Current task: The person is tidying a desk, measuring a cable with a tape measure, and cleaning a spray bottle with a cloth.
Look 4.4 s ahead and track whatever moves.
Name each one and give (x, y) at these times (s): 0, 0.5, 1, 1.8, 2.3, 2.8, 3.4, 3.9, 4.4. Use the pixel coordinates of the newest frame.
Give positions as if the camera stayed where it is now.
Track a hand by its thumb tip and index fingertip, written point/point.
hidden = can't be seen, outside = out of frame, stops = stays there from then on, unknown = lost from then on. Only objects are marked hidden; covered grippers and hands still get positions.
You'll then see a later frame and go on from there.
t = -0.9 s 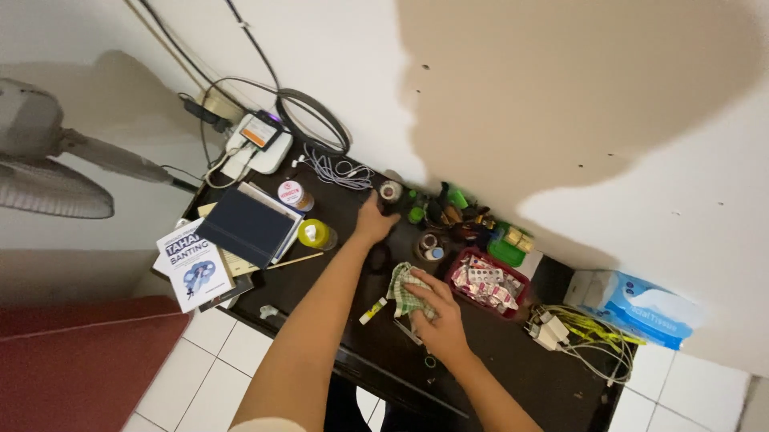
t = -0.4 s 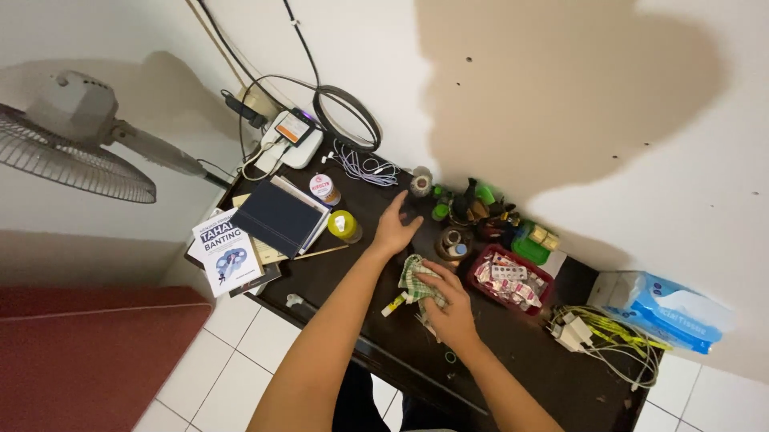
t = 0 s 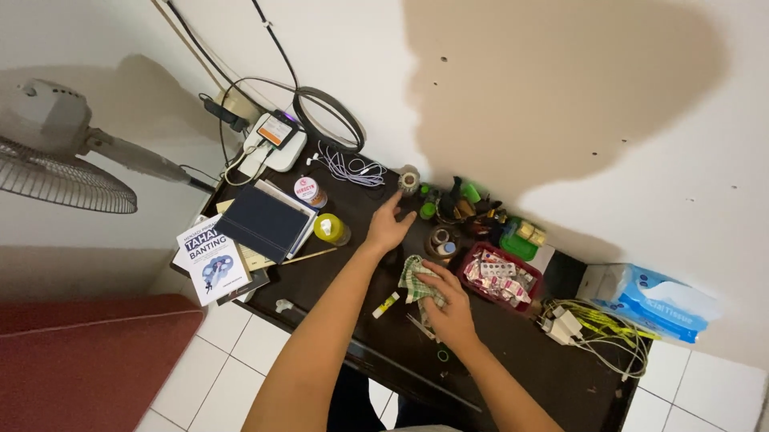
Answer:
spray can with yellow cap: (332, 229) (333, 228) (355, 300) (294, 374) outside outside outside outside outside
green and white checked cloth: (417, 281) (401, 290) (391, 295) (338, 410) outside outside outside outside (353, 403)
left hand: (414, 212)/(400, 192) (348, 243)/(326, 207) (377, 299)/(350, 279) (262, 363)/(279, 330) outside outside outside outside/(210, 417) outside
right hand: (429, 299)/(414, 275) (410, 305)/(395, 282) (397, 298)/(384, 273) outside/(328, 410) outside outside outside outside (361, 431)/(354, 414)

